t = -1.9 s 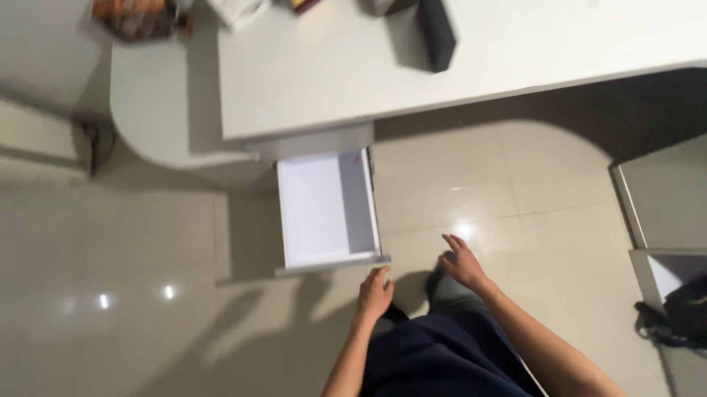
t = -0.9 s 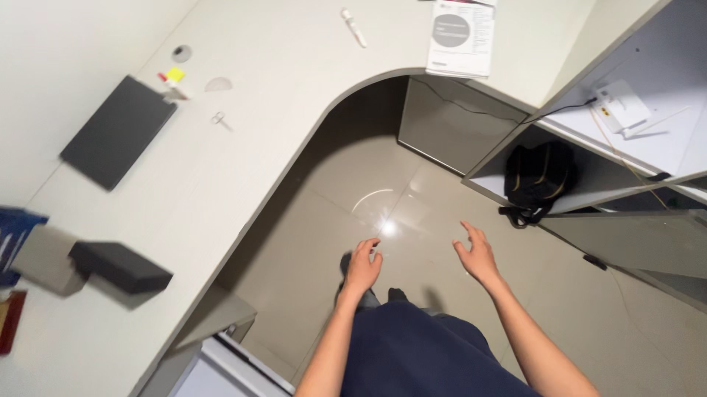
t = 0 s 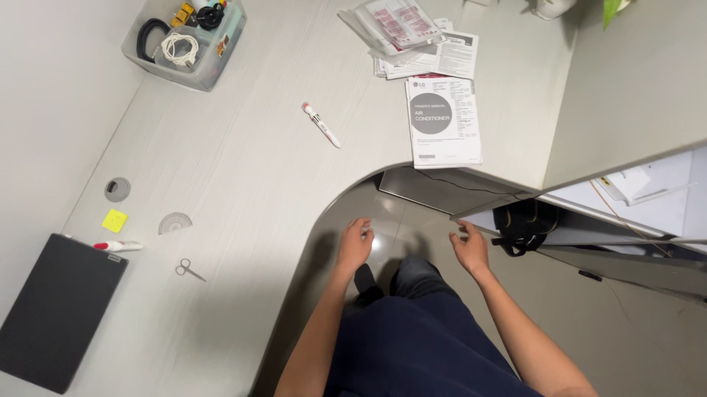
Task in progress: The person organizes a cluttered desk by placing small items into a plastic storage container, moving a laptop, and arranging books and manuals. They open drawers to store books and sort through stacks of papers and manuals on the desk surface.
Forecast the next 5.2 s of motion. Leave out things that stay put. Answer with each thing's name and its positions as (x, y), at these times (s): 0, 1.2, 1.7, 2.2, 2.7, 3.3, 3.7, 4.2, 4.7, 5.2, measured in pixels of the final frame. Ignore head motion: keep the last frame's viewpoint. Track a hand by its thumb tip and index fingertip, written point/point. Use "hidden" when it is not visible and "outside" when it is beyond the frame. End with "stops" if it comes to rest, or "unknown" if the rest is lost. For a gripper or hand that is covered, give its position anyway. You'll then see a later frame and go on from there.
LG air conditioner manual stack: (444, 121) (430, 132) (427, 130) (397, 136) (343, 163) (297, 185) (286, 187) stops
white leaflet with gray panels: (453, 54) (453, 54) (453, 54) (453, 54) (453, 52) (419, 74) (396, 95) (378, 116) (386, 98) (386, 98)
left hand: (370, 231)/(370, 221) (412, 139)/(406, 145) (384, 145)/(385, 157) (376, 146)/(371, 143) (330, 182)/(321, 179) (282, 205)/(278, 203) (268, 207)/(256, 202) (294, 181)/(280, 173) (357, 154)/(349, 146) (364, 155)/(357, 151)
right hand: (452, 234)/(459, 222) (448, 129)/(458, 135) (460, 120)/(459, 118) (438, 113)/(442, 108) (463, 69)/(474, 70) (430, 111)/(436, 112) (408, 137)/(417, 138) (410, 154)/(414, 151) (445, 80)/(451, 79) (429, 42)/(438, 31)

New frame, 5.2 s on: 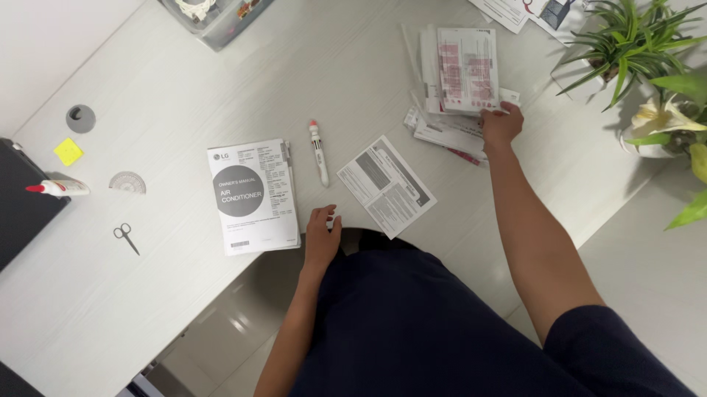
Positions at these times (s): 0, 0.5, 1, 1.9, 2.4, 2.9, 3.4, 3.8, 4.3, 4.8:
white leaflet with gray panels: (387, 186) (387, 186) (387, 186) (387, 186) (364, 185) (349, 161) (367, 152) stops
plastic packet with pink printed text: (467, 71) (468, 125) (425, 199) (403, 199) (415, 192) (383, 188) (384, 198) stops
red Sharp warranty packet: (429, 68) (429, 68) (429, 68) (429, 68) (429, 68) (429, 68) (429, 68) (452, 73) (452, 97) (452, 105)
left hand: (339, 217)/(336, 206) (371, 190)/(369, 181) (389, 196)/(387, 163) (383, 211)/(382, 194) (360, 210)/(348, 204) (363, 211)/(355, 203) (356, 201)/(351, 202) (355, 206)/(345, 202) (350, 215)/(344, 210) (362, 210)/(356, 205)
right hand: (482, 112)/(501, 102) (486, 168)/(489, 157) (475, 197)/(469, 188) (426, 191)/(423, 179) (433, 172)/(432, 158) (401, 185)/(412, 164) (407, 194)/(421, 184) (465, 101)/(490, 91) (457, 137)/(483, 127) (454, 136)/(488, 128)

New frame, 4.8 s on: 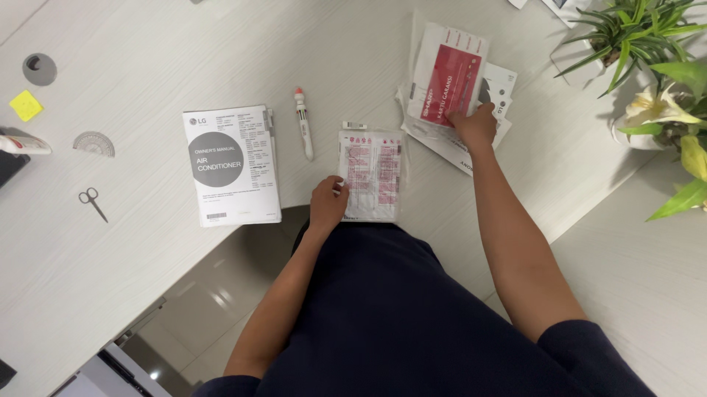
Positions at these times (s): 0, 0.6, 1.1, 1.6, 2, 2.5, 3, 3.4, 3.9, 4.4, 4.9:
red Sharp warranty packet: (446, 81) (431, 90) (381, 168) (373, 178) (373, 173) (363, 157) stops
white Sony leaflet: (495, 119) (495, 119) (495, 119) (495, 119) (495, 119) (442, 114) (454, 132) (462, 207) (479, 227) (479, 227) hidden
small LG manual with dark circle: (498, 84) (498, 84) (498, 84) (498, 84) (498, 84) (498, 84) (498, 84) (498, 84) (462, 105) (498, 193) (518, 228)
left hand: (346, 186)/(341, 181) (345, 159)/(348, 154) (352, 172)/(356, 170) (338, 191)/(331, 173) (339, 185)/(339, 175) (331, 180)/(317, 145) (329, 178)/(318, 153) (343, 180)/(339, 152) (354, 183)/(357, 160) (389, 194)/(395, 178) (433, 213)/(439, 194)
right hand: (446, 114)/(482, 109) (440, 137)/(451, 116) (412, 192)/(420, 172) (397, 191)/(409, 171) (396, 184)/(406, 168) (455, 158)/(472, 163) (477, 179)/(484, 178) (512, 224)/(518, 212) (476, 148)/(487, 153) (524, 216)/(530, 207) (511, 235)/(531, 227)

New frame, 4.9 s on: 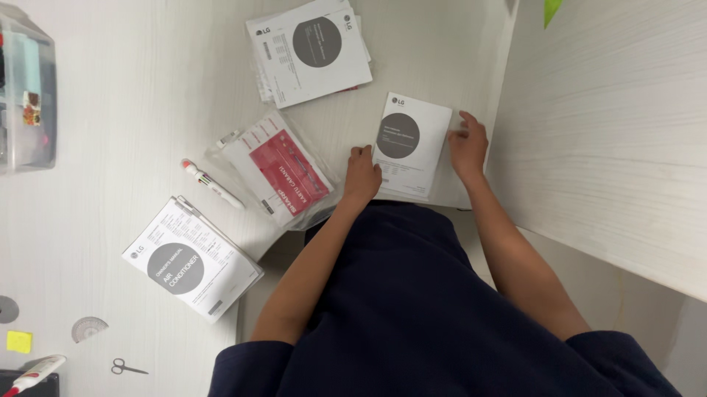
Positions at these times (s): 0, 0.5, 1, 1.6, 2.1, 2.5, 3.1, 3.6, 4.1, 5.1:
small LG manual with dark circle: (411, 146) (415, 145) (424, 113) (424, 113) (424, 113) (424, 113) hidden hidden hidden hidden
small LG manual with dark circle: (317, 53) (317, 53) (317, 53) (355, 72) (371, 136) (382, 140) (414, 151) (413, 151) (413, 150) hidden
LG setup guide with diagrams: (268, 35) (268, 35) (268, 35) (268, 35) (268, 35) (268, 35) (268, 35) (268, 35) (317, 40) (429, 121)
left hand: (377, 166)/(368, 146) (377, 179)/(372, 156) (319, 113)/(322, 85) (352, 114)/(350, 106) (391, 153)/(381, 141) (376, 165)/(363, 141) (395, 165)/(387, 151) (369, 139)/(363, 122) (304, 103)/(302, 77) (393, 163)/(383, 149)
right hand: (451, 131)/(462, 110) (441, 154)/(447, 139) (439, 164)/(449, 150) (425, 140)/(429, 126) (435, 139)/(434, 127) (412, 152)/(419, 140) (433, 160)/(445, 151) (437, 160)/(448, 153) (438, 159)/(448, 150) (439, 154)/(440, 145)

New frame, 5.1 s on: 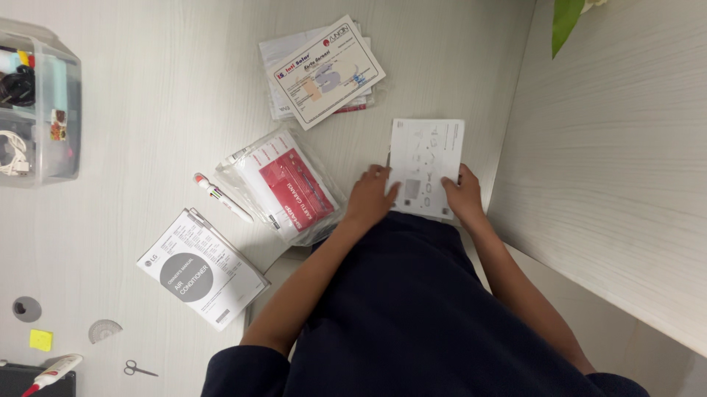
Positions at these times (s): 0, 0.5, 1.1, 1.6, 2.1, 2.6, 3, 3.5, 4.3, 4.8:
LG setup guide with diagrams: (425, 168) (430, 175) (461, 179) (461, 179) (461, 179) (461, 179) hidden hidden hidden hidden
cream warranty card with red logos: (326, 72) (326, 72) (328, 70) (333, 71) (391, 133) (415, 171) (423, 175) (425, 172) (423, 165) (423, 165)
white Modena manual in plastic: (276, 54) (276, 54) (276, 54) (276, 54) (276, 54) (276, 54) (276, 54) (276, 54) (276, 54) (324, 80)
left hand: (397, 186)/(388, 171) (394, 189)/(384, 174) (331, 124)/(311, 124) (308, 114)/(302, 117) (330, 120)/(328, 108) (393, 147)/(381, 117) (398, 170)/(394, 147) (395, 180)/(389, 153) (361, 138)/(351, 114) (320, 129)/(330, 99)
right hand: (444, 178)/(445, 168) (441, 195)/(452, 178) (445, 190)/(459, 173) (446, 185)/(463, 168) (452, 183)/(462, 172) (450, 187)/(454, 177) (445, 187)/(455, 172) (452, 185)/(458, 161) (448, 184)/(462, 162) (446, 184)/(462, 164)

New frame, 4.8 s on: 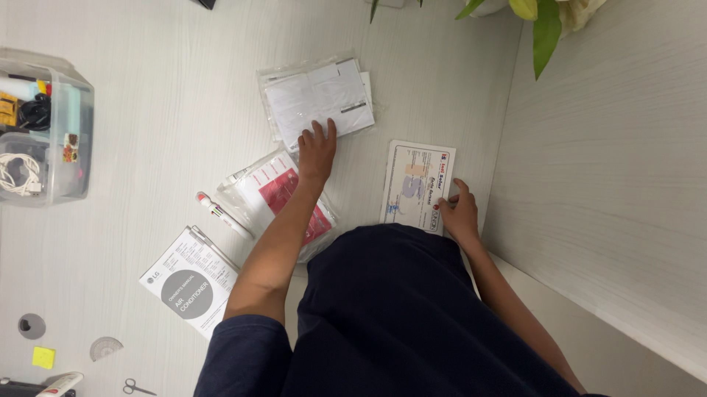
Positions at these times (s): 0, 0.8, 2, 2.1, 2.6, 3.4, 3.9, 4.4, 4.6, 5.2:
white Modena manual in plastic: (319, 104) (349, 102) (337, 194) (322, 200) (268, 216) (261, 202) stops
plastic packet labeled 1500036: hidden hidden (339, 104) (339, 104) (339, 104) (335, 105) (354, 117) (358, 155) (350, 187) (418, 190)
white printed instruction sheet: hidden hidden (333, 74) (333, 74) (333, 74) (330, 75) (342, 89) (335, 132) (320, 160) (359, 178)
left hand: (318, 149)/(327, 120) (313, 116)/(315, 105) (304, 220)/(316, 198) (295, 227)/(302, 206) (261, 231)/(236, 215) (259, 216)/(237, 199) (260, 216)/(240, 198) (265, 194)/(242, 179) (301, 188)/(297, 174) (329, 180)/(325, 169)
right hand: (442, 200)/(457, 180) (445, 188)/(466, 167) (399, 194)/(377, 175) (374, 193)/(362, 172) (316, 201)/(309, 179) (344, 116)/(349, 132) (367, 132)/(370, 130) (377, 159)/(374, 150) (373, 181)/(366, 170) (437, 187)/(449, 172)

